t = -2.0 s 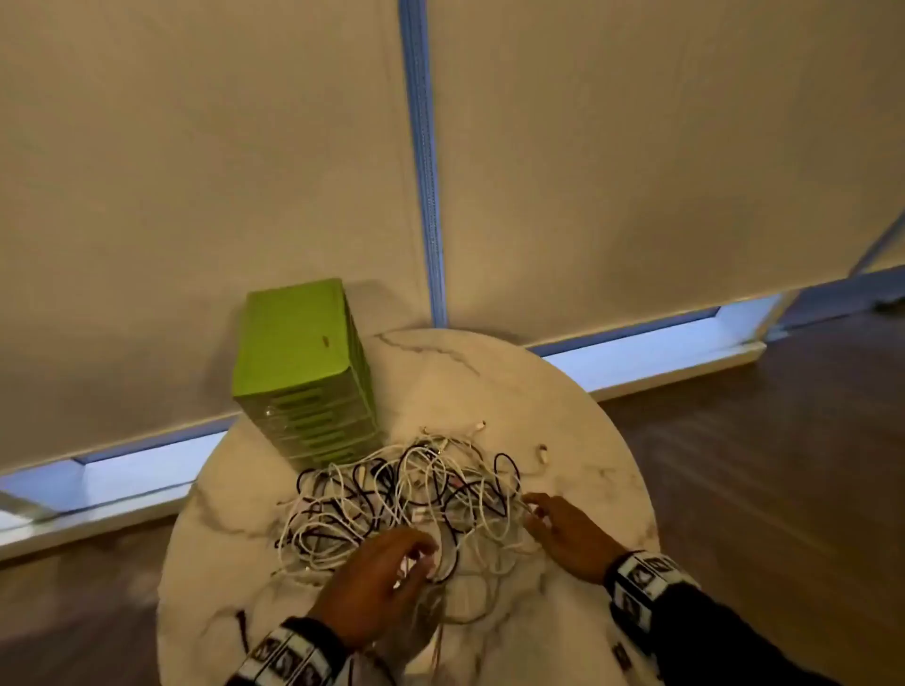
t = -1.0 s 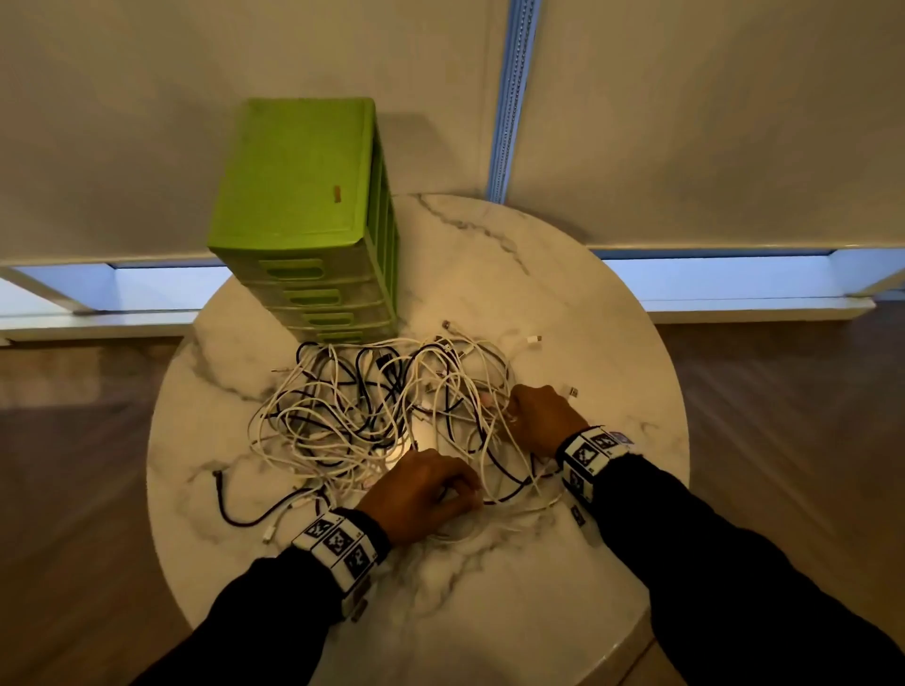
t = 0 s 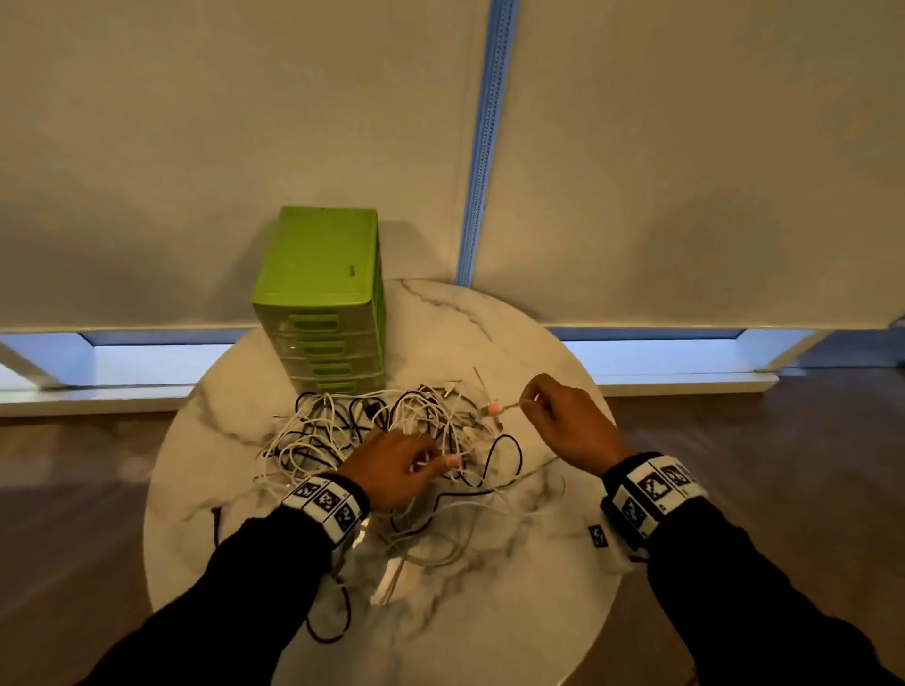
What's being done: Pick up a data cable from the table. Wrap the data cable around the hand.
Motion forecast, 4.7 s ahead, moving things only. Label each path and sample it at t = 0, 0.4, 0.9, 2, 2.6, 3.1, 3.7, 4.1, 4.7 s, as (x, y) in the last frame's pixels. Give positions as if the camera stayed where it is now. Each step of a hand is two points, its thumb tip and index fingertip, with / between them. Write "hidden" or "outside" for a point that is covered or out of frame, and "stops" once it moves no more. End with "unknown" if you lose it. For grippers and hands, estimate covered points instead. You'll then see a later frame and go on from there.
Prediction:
white cable with pink USB plug: (503, 407) (429, 382) (214, 308) (209, 319) (241, 375) outside outside outside (37, 548)
left hand: (458, 459)/(438, 465) (446, 396)/(470, 373) (223, 312)/(249, 331) (118, 262)/(137, 291) (250, 362)/(282, 371) outside outside outside outside/(38, 501)
right hand: (522, 401)/(525, 406) (453, 399)/(459, 401) (441, 477)/(452, 504) (441, 437)/(455, 464) (283, 424)/(275, 422) (23, 479)/(31, 487) outside (97, 597)/(68, 569) (96, 609)/(105, 609)

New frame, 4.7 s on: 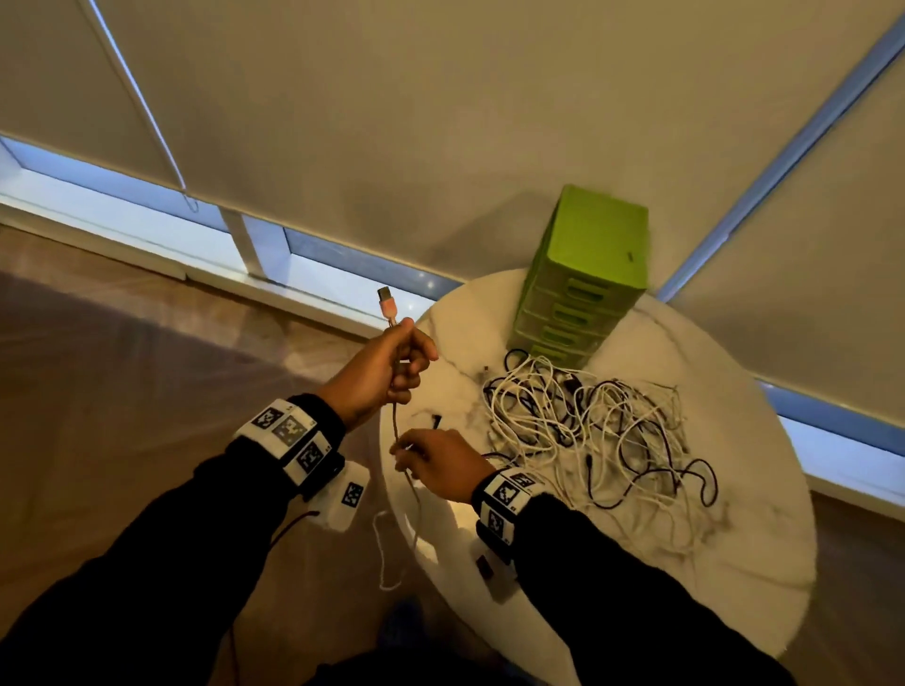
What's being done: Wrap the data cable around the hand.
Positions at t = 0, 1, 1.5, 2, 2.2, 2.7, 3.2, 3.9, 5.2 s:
white cable with pink USB plug: (393, 389) (555, 350) (580, 327) (575, 307) (590, 326) (619, 330) (547, 277) (536, 270) (494, 258)
black USB cable: (568, 389) (594, 374) (717, 325) (685, 356) (701, 353) (688, 368) (677, 344) (659, 351) (618, 363)
left hand: (410, 318)/(432, 355) (565, 352)/(577, 383) (606, 334)/(606, 340) (606, 320)/(602, 334) (627, 330)/(615, 344) (627, 325)/(641, 349) (581, 286)/(578, 315) (563, 253)/(581, 278) (525, 247)/(535, 279)
right hand: (398, 452)/(395, 455) (566, 389)/(570, 390) (659, 323)/(680, 301) (618, 384)/(606, 395) (632, 373)/(621, 386) (599, 401)/(604, 410) (667, 371)/(658, 399) (630, 408)/(629, 430) (646, 396)/(639, 403)

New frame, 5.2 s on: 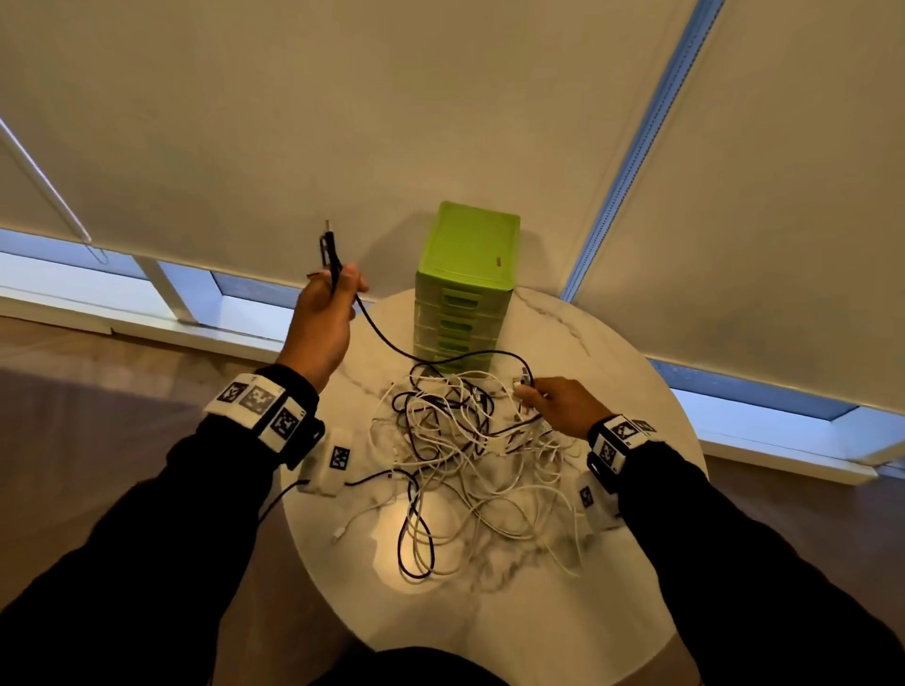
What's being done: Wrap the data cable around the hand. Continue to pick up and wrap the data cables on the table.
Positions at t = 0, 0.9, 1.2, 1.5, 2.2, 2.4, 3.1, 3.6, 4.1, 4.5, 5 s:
white cable with pink USB plug: (317, 276) (12, 384) outside outside outside (12, 357) (184, 291) (225, 366) (324, 347) (403, 375) (405, 382)
black USB cable: (424, 359) (131, 377) (68, 447) (52, 452) (47, 413) (69, 405) (216, 340) (276, 409) (355, 404) (416, 376) (423, 395)
white cable with small plug: hidden hidden hidden hidden hidden hidden hidden hidden hidden (483, 445) (499, 421)
left hand: (348, 262)/(362, 291) (49, 355)/(88, 373) outside (6, 383)/(39, 396) (8, 354)/(45, 381) (40, 349)/(67, 383) (231, 462)/(247, 446) (270, 373)/(313, 389) (367, 360)/(396, 368) (426, 380)/(450, 372) (449, 395)/(454, 395)
right hand: (517, 389)/(517, 398) (153, 447)/(152, 450) (199, 506)/(215, 424) (31, 484)/(21, 439) (96, 491)/(124, 404) (45, 435)/(57, 442) (206, 349)/(201, 373) (286, 414)/(278, 440) (436, 440)/(434, 447) (494, 457)/(482, 449) (509, 426)/(507, 428)

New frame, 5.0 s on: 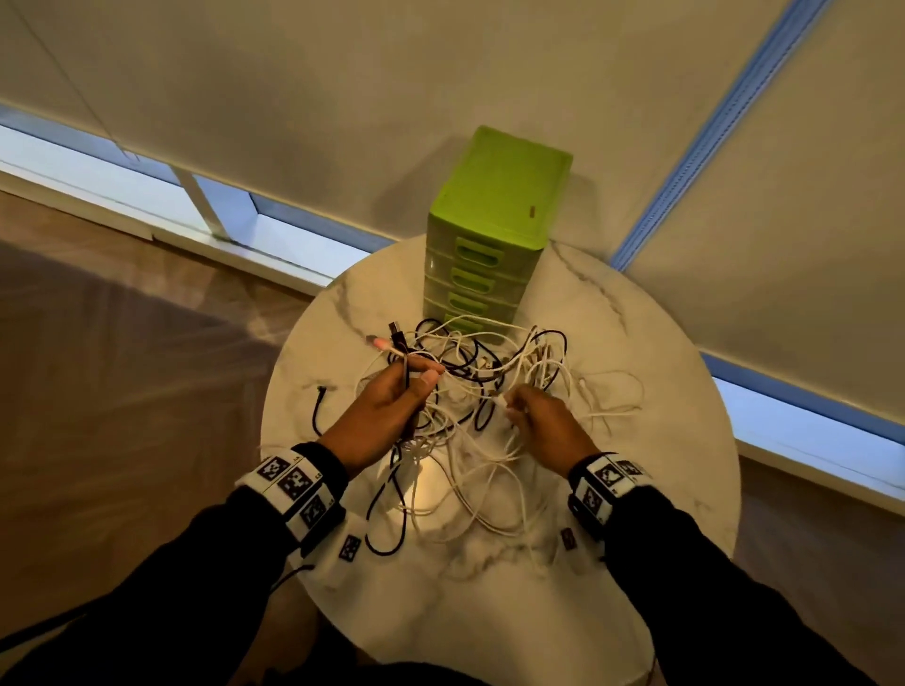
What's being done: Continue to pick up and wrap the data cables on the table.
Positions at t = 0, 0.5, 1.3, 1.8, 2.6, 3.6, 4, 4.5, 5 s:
white cable with pink USB plug: (385, 347) (415, 327) (417, 346) (428, 334) (160, 217) (165, 195) (301, 295) (186, 260) (130, 250)
black USB cable: (404, 365) (442, 348) (433, 372) (444, 336) (268, 358) (241, 360) (319, 285) (203, 241) (138, 224)
white USB cable: hidden hidden (554, 373) (539, 303) (319, 330) (302, 326) (350, 315) (322, 320) (292, 320)
white cable with small plug: (501, 402) (566, 292) hidden hidden hidden hidden hidden hidden hidden
left hand: (433, 371)/(443, 370) (473, 359)/(483, 335) (460, 384)/(465, 391) (469, 352)/(486, 356) (233, 200)/(251, 237) (232, 188)/(253, 224) (340, 296)/(356, 345) (255, 267)/(262, 296) (202, 240)/(216, 268)
right hand: (510, 409)/(508, 411) (521, 335)/(522, 342) (539, 391)/(554, 368) (547, 315)/(537, 327) (420, 457)/(431, 489) (453, 433)/(452, 463) (370, 322)/(371, 346) (420, 384)/(434, 411) (387, 416)/(400, 448)

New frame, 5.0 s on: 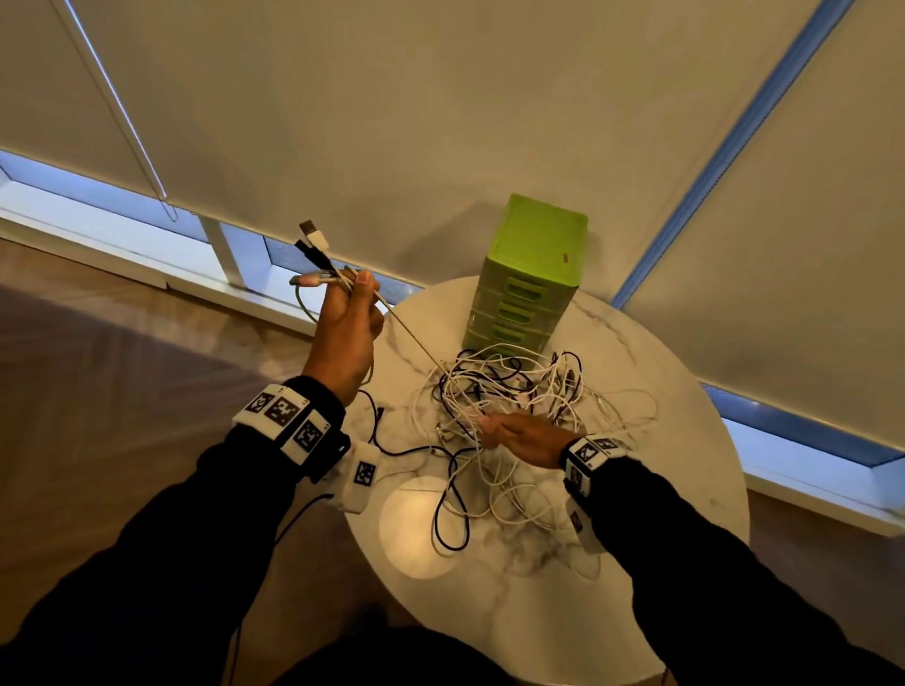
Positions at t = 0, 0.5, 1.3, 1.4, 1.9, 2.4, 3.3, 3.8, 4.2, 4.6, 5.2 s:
white cable with pink USB plug: (314, 280) (400, 310) (353, 280) (381, 301) (417, 318) (354, 281) (435, 339) (391, 306) (443, 338) (388, 287) (348, 306)
black USB cable: (322, 262) (421, 299) (376, 268) (405, 290) (441, 306) (380, 260) (457, 326) (403, 275) (462, 317) (395, 259) (362, 279)
white USB cable: (410, 337) (452, 313) (464, 309) (489, 302) (497, 292) (415, 320) (494, 342) (448, 319) (499, 332) (437, 292) (403, 294)
left hand: (362, 274)/(373, 294) (438, 310)/(447, 342) (413, 281)/(414, 296) (437, 307)/(434, 325) (467, 324)/(471, 342) (401, 266)/(414, 291) (480, 345)/(486, 366) (428, 293)/(434, 311) (497, 334)/(508, 332) (430, 266)/(436, 290) (407, 293)/(412, 324)
right hand: (475, 417)/(478, 448) (470, 320)/(473, 353) (514, 377)/(514, 399) (515, 344)/(511, 361) (461, 398)/(470, 423) (533, 410)/(540, 439) (477, 387)/(479, 398) (541, 397)/(538, 424) (497, 352)/(496, 380) (495, 436)/(502, 464) (407, 359)/(408, 333)

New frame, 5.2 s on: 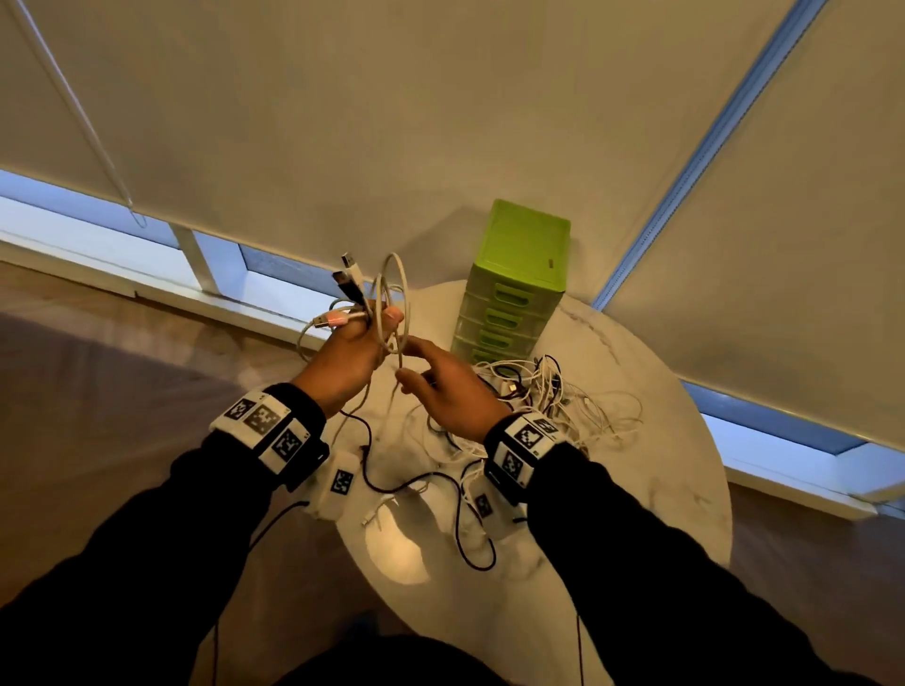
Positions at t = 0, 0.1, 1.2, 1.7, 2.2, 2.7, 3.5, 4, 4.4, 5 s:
white cable with pink USB plug: (338, 318) (313, 321) (47, 368) (71, 354) (22, 351) (60, 356) (105, 336) (57, 322) (69, 330) (71, 326)
black USB cable: (352, 290) (329, 293) (55, 330) (144, 435) (122, 450) (127, 463) (161, 449) (141, 441) (143, 429) (135, 437)
white USB cable: (393, 304) (369, 312) (142, 333) (148, 345) (177, 327) (134, 359) (186, 375) (194, 422) (171, 381) (151, 415)
left hand: (398, 304)/(404, 335) (375, 311)/(380, 344) (101, 330)/(137, 355) (144, 324)/(177, 338) (84, 313)/(129, 341) (129, 328)/(150, 346) (173, 321)/(205, 350) (124, 299)/(151, 338) (142, 315)/(180, 339) (137, 313)/(141, 343)
right hand: (399, 369)/(398, 342) (371, 366)/(368, 366) (235, 368)/(237, 391) (159, 437)/(172, 405) (244, 368)/(243, 385) (125, 448)/(151, 392) (175, 414)/(181, 367) (285, 436)/(296, 408) (190, 404)/(193, 418) (209, 452)/(234, 393)

